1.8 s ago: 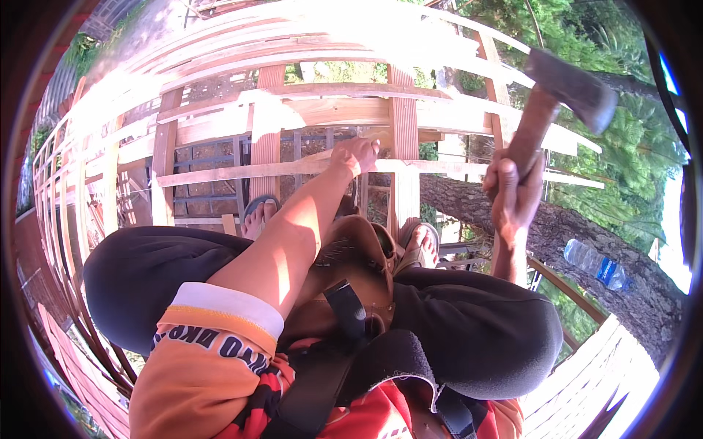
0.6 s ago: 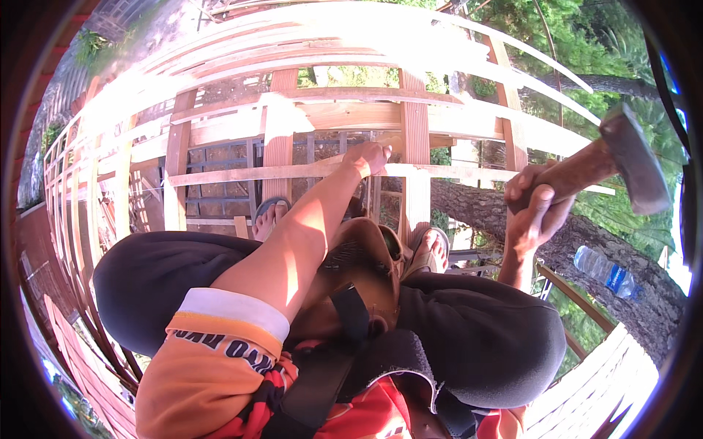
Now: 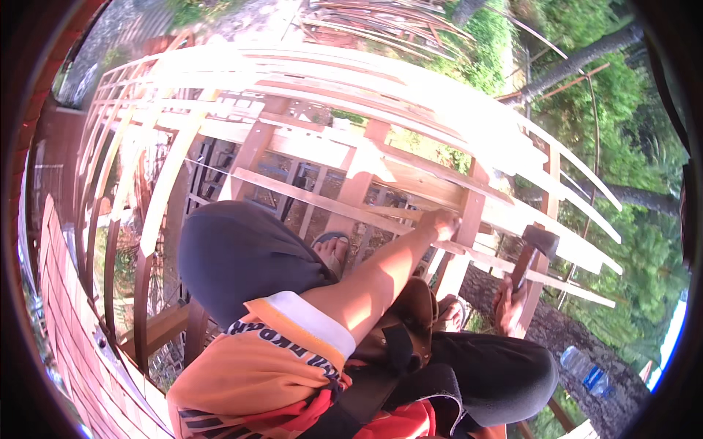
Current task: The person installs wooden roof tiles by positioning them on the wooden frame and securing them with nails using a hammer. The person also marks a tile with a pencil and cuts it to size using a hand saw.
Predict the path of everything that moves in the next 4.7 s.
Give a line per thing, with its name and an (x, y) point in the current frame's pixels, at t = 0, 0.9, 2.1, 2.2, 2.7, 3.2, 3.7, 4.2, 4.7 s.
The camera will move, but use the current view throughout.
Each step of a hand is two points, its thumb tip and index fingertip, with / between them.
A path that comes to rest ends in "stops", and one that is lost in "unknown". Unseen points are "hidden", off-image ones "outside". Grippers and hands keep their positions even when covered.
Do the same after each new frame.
hatchet-style hammer with wooden handle: (528, 255) hidden hidden hidden (487, 280) (475, 281) (475, 280) (475, 282) (470, 278)
left hand: (457, 215)/(449, 220) (480, 181)/(481, 168) (510, 262)/(513, 246) (508, 263)/(510, 247) (532, 257)/(531, 243) (467, 283)/(460, 273) (404, 326)/(410, 321) (411, 324)/(415, 319) (394, 326)/(399, 327)
right hand: (507, 273)/(504, 279) (209, 378)/(215, 367) (269, 262)/(279, 256) (298, 248)/(309, 244) (440, 270)/(443, 271) (465, 303)/(464, 306) (466, 300)/(463, 300) (463, 302)/(460, 301) (458, 301)/(454, 300)

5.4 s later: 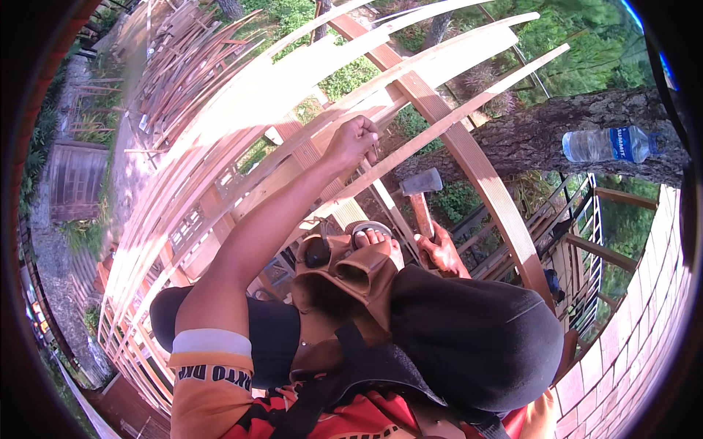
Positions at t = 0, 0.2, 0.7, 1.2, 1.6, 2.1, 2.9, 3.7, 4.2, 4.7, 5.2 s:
hatchet-style hammer with wooden handle: (420, 199) (422, 203) (342, 183) (279, 196) (235, 227) (219, 249) (241, 262) (144, 209) (145, 213) (140, 213) (156, 227)
small metal nail: hidden hidden (187, 242) (234, 272) (242, 268) (245, 267) hidden hidden hidden hidden hidden
left hand: (373, 136)/(370, 134) (350, 146)/(344, 141) (194, 244)/(191, 245) (238, 267)/(235, 273) (244, 266)/(239, 271) (248, 267)/(246, 270) (217, 283)/(211, 280) (232, 273)/(225, 268) unknown
right hand: (413, 235)/(414, 224) (420, 237)/(422, 227) (369, 212)/(367, 195) (310, 219)/(307, 195) (264, 242)/(250, 222) (245, 264)/(232, 245) (261, 261)/(254, 247) (181, 263)/(184, 241) (188, 268)/(186, 246) (184, 262)/(184, 242) (196, 262)/(193, 246)

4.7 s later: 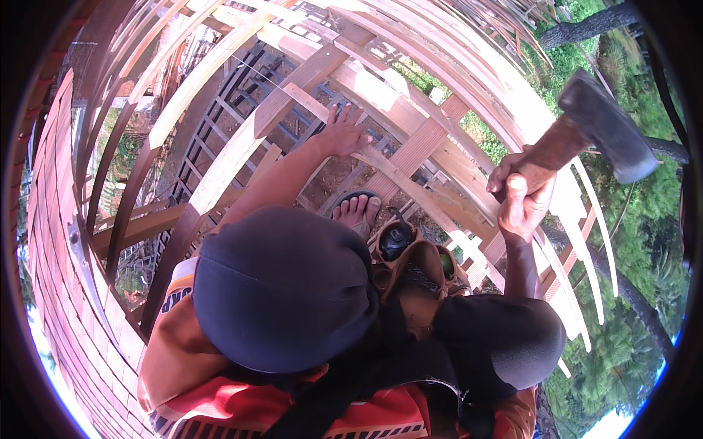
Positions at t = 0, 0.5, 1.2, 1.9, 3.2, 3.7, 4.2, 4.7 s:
hatchet-style hammer with wooden handle: (571, 138) (523, 119) (611, 230) (416, 182) (623, 168) (571, 128) (496, 120) (404, 175)
right hand: (504, 182)/(508, 165) (485, 179)/(492, 166) (537, 214)/(536, 173) (429, 209)/(439, 193) (561, 189)/(556, 156) (506, 184)/(511, 163) (476, 185)/(484, 175) (433, 215)/(440, 198)

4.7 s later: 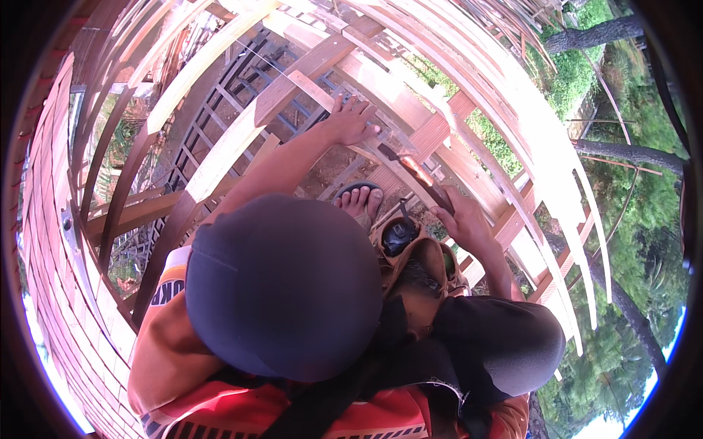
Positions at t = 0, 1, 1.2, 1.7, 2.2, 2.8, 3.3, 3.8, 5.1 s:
hatchet-style hammer with wooden handle: (411, 169) (432, 176) (599, 160) (482, 175) (491, 264) (488, 335) (500, 367) (503, 361) (510, 337)
small metal nail: hidden hidden hidden hidden hidden hidden hidden (514, 340) (526, 315)
right hand: (438, 211)/(446, 195) (444, 205)/(454, 195) (517, 185)/(523, 166) (475, 218)/(479, 219) (481, 274)/(478, 274) (467, 338)/(458, 335) (486, 362)/(477, 360) (488, 359)/(479, 356) (492, 341)/(486, 339)

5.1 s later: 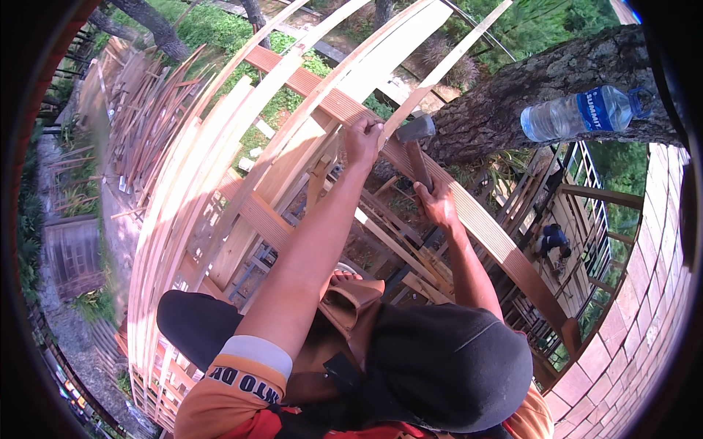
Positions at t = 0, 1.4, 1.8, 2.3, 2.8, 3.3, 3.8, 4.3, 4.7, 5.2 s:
hatchet-style hammer with wooden handle: (416, 147) (424, 104) (420, 100) (482, 73) (473, 51) (452, 52) (418, 73) (401, 116) (423, 107) (522, 88)
left hand: (381, 125)/(381, 124) (354, 135)/(355, 135) (347, 174)/(338, 187) stops
right hand: (418, 183)/(419, 188) (425, 158)/(438, 125) (425, 153)/(438, 122) (448, 133)/(468, 103) (459, 112)/(463, 96) (445, 111)/(445, 105) (430, 130)/(435, 133) (416, 162)/(423, 157) (421, 158)/(435, 145) (458, 119)/(475, 103)

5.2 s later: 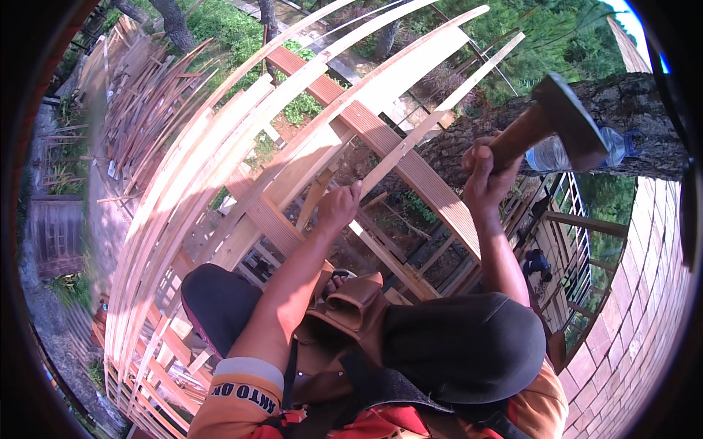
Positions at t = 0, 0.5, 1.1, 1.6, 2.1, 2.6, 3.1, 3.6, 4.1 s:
hatchet-style hammer with wooden handle: (538, 126) (627, 163) (572, 138) (614, 146) (602, 114) (584, 70) (503, 63) (427, 118) (541, 89)
right hand: (483, 147)/(496, 134) (574, 137)/(582, 114) (510, 137)/(518, 126) (580, 128)/(581, 108) (569, 99)/(567, 92) (538, 87)/(537, 80) (472, 108)/(480, 107) (431, 163)/(439, 157) (489, 118)/(491, 115)

